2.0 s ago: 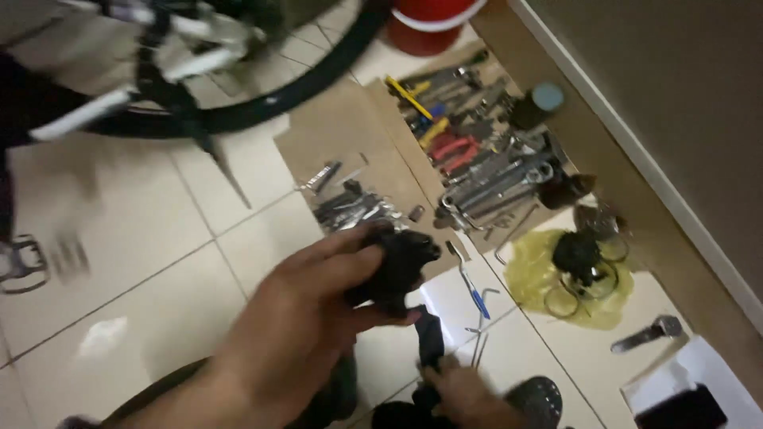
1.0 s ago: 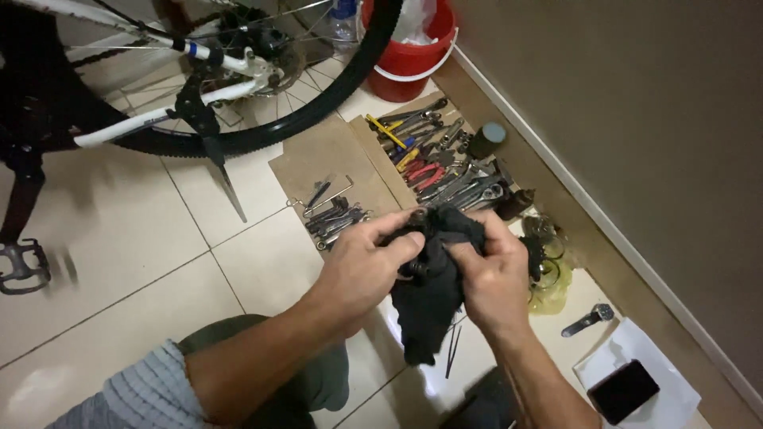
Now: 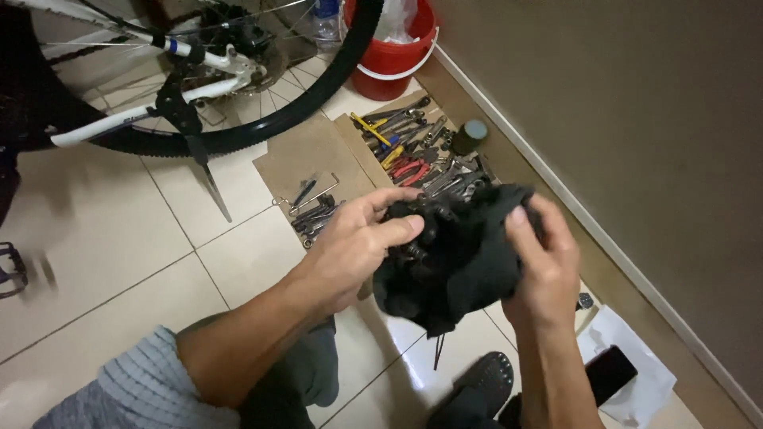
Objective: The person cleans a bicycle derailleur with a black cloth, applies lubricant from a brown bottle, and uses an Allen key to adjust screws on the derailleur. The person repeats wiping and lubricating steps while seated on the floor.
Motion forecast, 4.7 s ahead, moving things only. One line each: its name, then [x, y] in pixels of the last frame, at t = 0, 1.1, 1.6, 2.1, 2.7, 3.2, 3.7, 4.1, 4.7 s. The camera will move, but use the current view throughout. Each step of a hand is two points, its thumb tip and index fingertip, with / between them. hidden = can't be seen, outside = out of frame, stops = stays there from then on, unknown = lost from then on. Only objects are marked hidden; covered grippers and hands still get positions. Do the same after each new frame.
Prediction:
black bicycle derailleur: [415, 236] [429, 230] [432, 229] [433, 230] [436, 238] [430, 237] [426, 231] [432, 236] [434, 237]
black cleaning cloth: [459, 268] [442, 288] [438, 285] [440, 294] [465, 287] [466, 271] [445, 320] [461, 289] [459, 288]
left hand: [421, 227]/[422, 197] [434, 227]/[440, 200] [438, 232]/[440, 201] [438, 233]/[436, 203] [444, 247]/[444, 213] [438, 243]/[440, 207] [438, 222]/[438, 200] [438, 222]/[444, 207] [442, 223]/[446, 206]
right hand: [509, 213]/[513, 198] [479, 234]/[479, 220] [474, 231]/[476, 218] [479, 227]/[486, 217] [481, 235]/[486, 228] [470, 238]/[472, 235] [501, 235]/[506, 211] [482, 235]/[489, 217] [487, 240]/[489, 219]

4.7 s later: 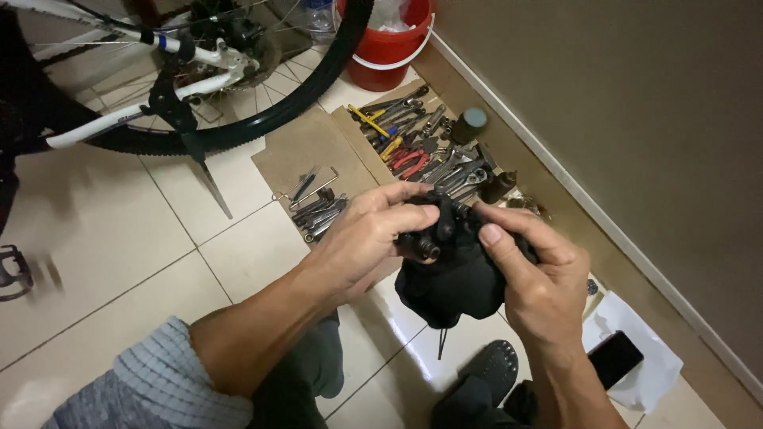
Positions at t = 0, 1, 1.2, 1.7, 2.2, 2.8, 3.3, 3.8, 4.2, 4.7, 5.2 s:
black bicycle derailleur: [429, 228] [433, 225] [428, 228] [441, 220] [445, 228] [414, 224] [404, 217] [410, 201] [416, 207] [414, 188] [401, 175]
black cleaning cloth: [453, 279] [457, 307] [459, 295] [427, 326] [469, 295] [456, 298] [406, 347] [412, 346] stops
silver double-ended Allen key: hidden hidden hidden hidden hidden hidden [444, 288] [444, 288] [444, 291] [471, 290] [469, 225]
left hand: [436, 213]/[441, 196] [446, 238]/[448, 197] [442, 235]/[441, 199] [447, 237]/[452, 188] [450, 245]/[462, 200] [426, 223]/[422, 193] [407, 216]/[408, 200] [422, 227]/[410, 175] [427, 233]/[415, 168] [434, 203]/[427, 169] [411, 179]/[395, 157]
right hand: [483, 229]/[485, 208] [480, 235]/[489, 216] [469, 238]/[474, 221] [482, 230]/[483, 208] [479, 230]/[475, 228] [470, 241]/[470, 233] [419, 318]/[423, 321] [435, 299]/[445, 307] [437, 300]/[441, 307] [470, 304]/[468, 296] [467, 237]/[463, 216]

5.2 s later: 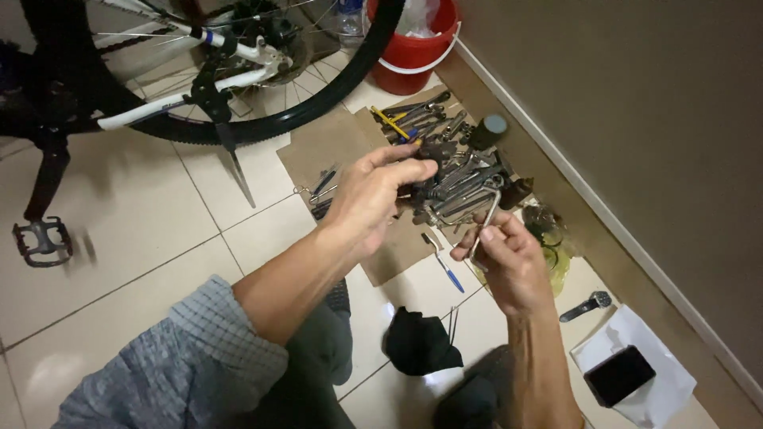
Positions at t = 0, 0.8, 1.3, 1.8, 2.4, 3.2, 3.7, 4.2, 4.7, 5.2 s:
black bicycle derailleur: [424, 169] [422, 188] [449, 201] [453, 201] [465, 205] [474, 210] [471, 215] [465, 224] [468, 209] [460, 195]
silver double-ended Allen key: [485, 224] [486, 218] [533, 221] [524, 251] [519, 256] [514, 252] [518, 238] [509, 258] [508, 237] [486, 246]
left hand: [434, 172]/[419, 152] [439, 172]/[424, 164] [463, 194]/[457, 173] [464, 197]/[461, 175] [478, 218]/[473, 178] [487, 222]/[484, 183] [488, 227]/[485, 186] [485, 254]/[484, 206] [484, 238]/[476, 185] [484, 211]/[469, 175]
right hand: [483, 234]/[480, 215] [490, 229]/[477, 210] [524, 235]/[531, 216] [546, 246]/[548, 232] [530, 235]/[541, 204] [528, 240]/[534, 214] [526, 249]/[531, 226] [520, 276]/[515, 267] [524, 246]/[537, 268] [476, 250]/[476, 226]

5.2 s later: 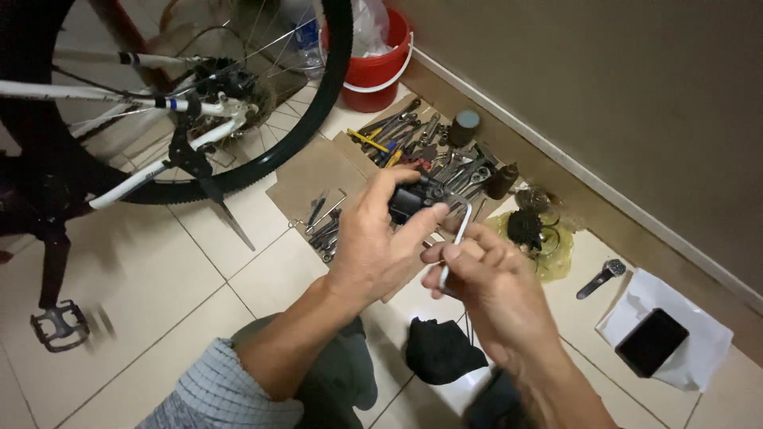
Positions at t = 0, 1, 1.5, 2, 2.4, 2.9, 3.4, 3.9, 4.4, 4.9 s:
silver double-ended Allen key: [457, 242] [509, 194] [494, 236] [505, 217] [497, 209] [503, 203] [481, 209] [456, 237] [478, 182] [473, 192]
right hand: [445, 248]/[443, 225] [527, 184]/[511, 163] [459, 292]/[449, 269] [468, 261]/[433, 245] [467, 249]/[433, 236] [453, 242]/[464, 243] [465, 231]/[466, 211] [441, 250]/[439, 245] [475, 212]/[471, 203] [464, 211]/[460, 205]

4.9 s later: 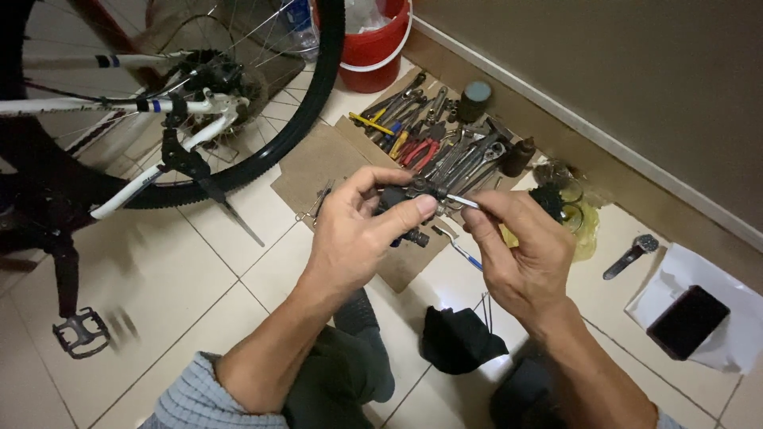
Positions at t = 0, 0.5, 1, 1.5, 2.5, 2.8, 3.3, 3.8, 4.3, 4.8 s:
black bicycle derailleur: [407, 209] [406, 211] [404, 210] [405, 211] [411, 206] [408, 208] [399, 214] [393, 219] [359, 244] [373, 234]
silver double-ended Allen key: [470, 205] [463, 207] [465, 207] [462, 208] [470, 212] [450, 247] [442, 284] [447, 292] stops
left hand: [431, 209]/[412, 183] [433, 209]/[416, 187] [432, 212]/[412, 190] [431, 216]/[408, 189] [439, 219]/[411, 175] [436, 228]/[413, 164] [427, 240]/[405, 180] [418, 246]/[395, 189] [394, 219]/[387, 187] [321, 277]/[331, 277]
right hand: [470, 208]/[464, 202] [474, 205]/[468, 204] [472, 208]/[465, 204] [467, 213]/[460, 205] [474, 213]/[472, 212] [463, 230]/[461, 236] [460, 269]/[458, 271] [507, 211]/[518, 215] [512, 171]/[536, 168] [512, 159]/[532, 150]

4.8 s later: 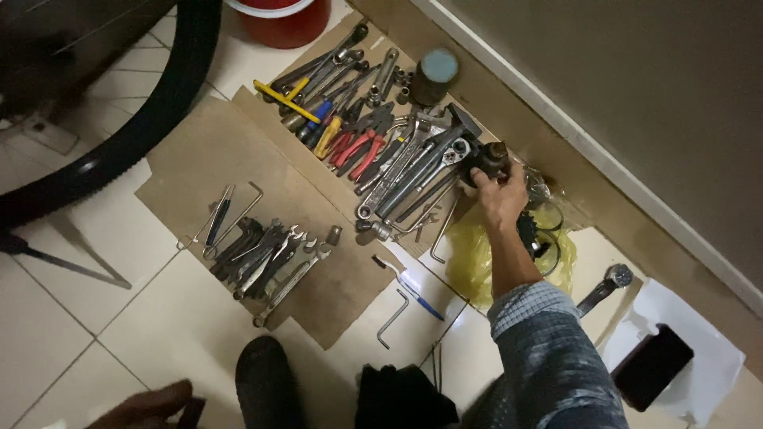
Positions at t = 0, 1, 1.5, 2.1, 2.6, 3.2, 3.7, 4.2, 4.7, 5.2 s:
left hand: [187, 388]/[213, 368] outside outside outside outside outside outside outside outside outside

